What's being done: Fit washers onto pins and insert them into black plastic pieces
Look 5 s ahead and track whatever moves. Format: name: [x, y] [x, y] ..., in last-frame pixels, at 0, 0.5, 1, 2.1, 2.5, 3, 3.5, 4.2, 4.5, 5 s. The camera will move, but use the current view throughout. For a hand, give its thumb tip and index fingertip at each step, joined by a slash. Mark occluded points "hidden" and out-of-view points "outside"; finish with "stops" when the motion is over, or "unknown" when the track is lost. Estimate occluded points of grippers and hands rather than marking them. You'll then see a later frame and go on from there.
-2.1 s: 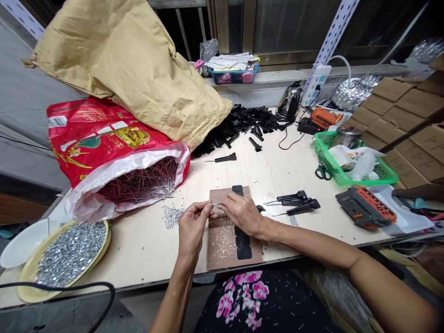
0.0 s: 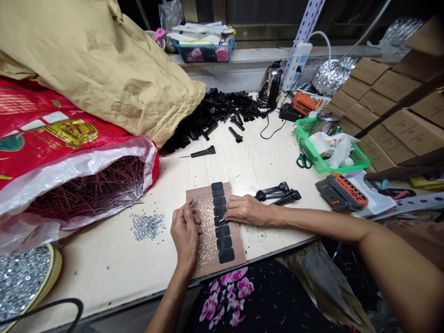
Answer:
black plastic piece with pin: [253, 202] [254, 183] stops
black plastic piece with pin: [203, 153] [194, 156] [215, 160] [223, 199] [230, 198] [236, 197] [237, 198] stops
left hand: [190, 209]/[194, 203] [188, 214]/[191, 206] [119, 242]/[126, 233] [167, 210]/[166, 207] [176, 204]/[176, 200] [186, 204]/[184, 201] [190, 205]/[189, 203] [193, 205]/[192, 203] stops
right hand: [229, 218]/[230, 219] [195, 159]/[196, 160] [191, 160]/[191, 159] [186, 207]/[181, 205] [193, 202]/[192, 202] [201, 201]/[201, 201] [202, 202]/[205, 202] [203, 202]/[206, 202] stops

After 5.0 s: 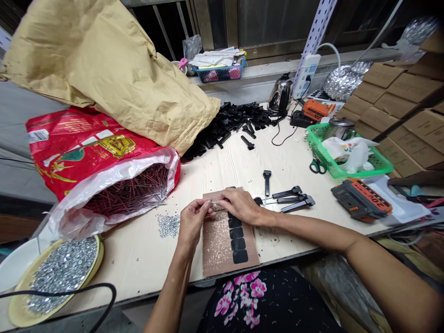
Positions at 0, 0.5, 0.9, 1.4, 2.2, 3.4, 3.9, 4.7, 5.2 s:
black plastic piece with pin: [250, 202] [250, 202] [239, 202] [256, 199] [254, 200] [253, 201] [253, 200] [262, 203] [266, 196]
left hand: [212, 203]/[211, 202] [212, 202]/[210, 201] [212, 202]/[212, 200] [208, 199]/[206, 200] [212, 198]/[212, 200] [216, 198]/[214, 197] [222, 203]/[220, 201] [214, 207]/[210, 200] [213, 206]/[210, 200]
right hand: [219, 201]/[223, 205] [220, 201]/[222, 205] [219, 201]/[224, 208] [222, 200]/[224, 205] [221, 201]/[212, 194] [222, 200]/[222, 198] [229, 200]/[228, 201] [241, 208]/[241, 214] [240, 202]/[240, 203]

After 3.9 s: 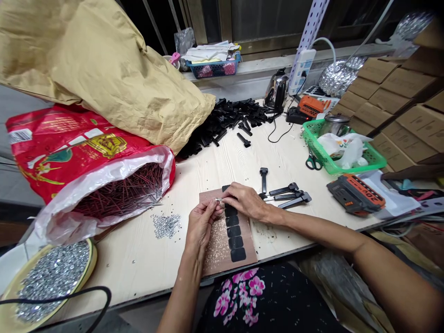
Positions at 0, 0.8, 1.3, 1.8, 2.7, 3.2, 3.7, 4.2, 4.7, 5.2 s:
black plastic piece with pin: [250, 198] [260, 201] [263, 193] [286, 188] [275, 177] stops
bunch of black plastic pieces: hidden hidden hidden hidden [224, 160] [221, 157] [220, 164] [223, 163] [211, 160] [201, 158]
small heap of black plastic pieces: hidden hidden hidden hidden hidden hidden [246, 111] [241, 124] [222, 140] [219, 134]
left hand: [218, 202]/[216, 200] [210, 206]/[206, 199] [209, 206]/[206, 200] [215, 170]/[211, 168] [231, 158]/[231, 161] [225, 151]/[226, 152] [228, 153]/[223, 157] [230, 154]/[225, 158] [218, 152]/[217, 154] [210, 153]/[207, 149]
right hand: [225, 199]/[224, 200] [238, 206]/[238, 213] [236, 201]/[237, 201] [262, 205]/[263, 206] [239, 128]/[241, 126] [230, 158]/[229, 155] [239, 113]/[245, 98] [232, 124]/[236, 115] [211, 151]/[214, 145] [205, 142]/[203, 154]

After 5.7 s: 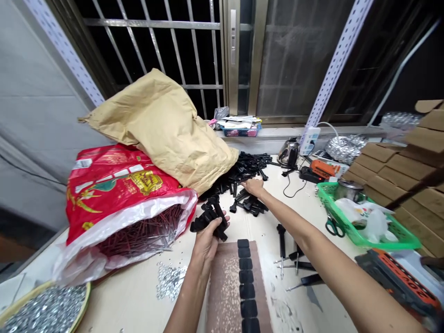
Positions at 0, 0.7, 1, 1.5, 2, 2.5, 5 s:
bunch of black plastic pieces: [210, 219] [191, 238] [156, 282] [138, 296] [146, 287] [131, 297] hidden
left hand: [223, 218]/[218, 212] [207, 239]/[201, 225] [176, 270]/[171, 264] [158, 290]/[147, 288] [158, 291]/[143, 288] [147, 299]/[134, 296] unknown
right hand: [240, 177]/[242, 173] [205, 233]/[197, 218] [188, 262]/[165, 257] [177, 233]/[174, 238] [144, 258]/[144, 252] [129, 257]/[124, 253] [115, 293]/[109, 289]

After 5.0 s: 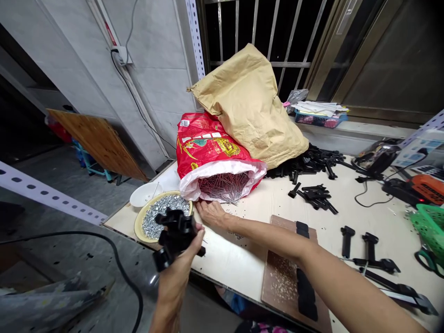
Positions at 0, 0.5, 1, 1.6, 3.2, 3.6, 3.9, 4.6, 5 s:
bunch of black plastic pieces: hidden [177, 233] [222, 213] [229, 212] [207, 208] [220, 206] [229, 205] [234, 195] [235, 198]
thin metal pin: [206, 222] [207, 213] [244, 176] [233, 197] [219, 241] [227, 242] [237, 241] hidden hidden
thin metal pin: hidden hidden hidden hidden hidden [243, 179] [234, 193] hidden hidden
right hand: [204, 210]/[199, 207] [218, 214]/[215, 213] [245, 193]/[242, 165] [238, 195]/[233, 196] [234, 196]/[234, 193] [239, 177]/[237, 184] [223, 199]/[227, 197] [239, 192]/[235, 198] [241, 189]/[239, 192]

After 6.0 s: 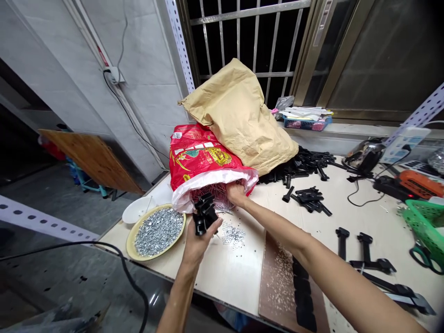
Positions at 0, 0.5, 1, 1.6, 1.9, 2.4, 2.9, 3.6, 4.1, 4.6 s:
bunch of black plastic pieces: [204, 214] [204, 212] [220, 210] [227, 198] [243, 196] [279, 202] [276, 202] stops
thin metal pin: hidden [239, 180] [237, 189] [277, 185] [287, 186] [333, 181] [311, 201] [281, 226] [255, 243] [253, 238]
left hand: [221, 221]/[214, 214] [216, 219]/[204, 208] [229, 216]/[218, 204] [244, 201]/[232, 194] [261, 201]/[250, 194] [271, 207]/[276, 202] [315, 228]/[330, 210] [204, 253]/[206, 248] [219, 246]/[216, 247] [249, 239]/[245, 237]

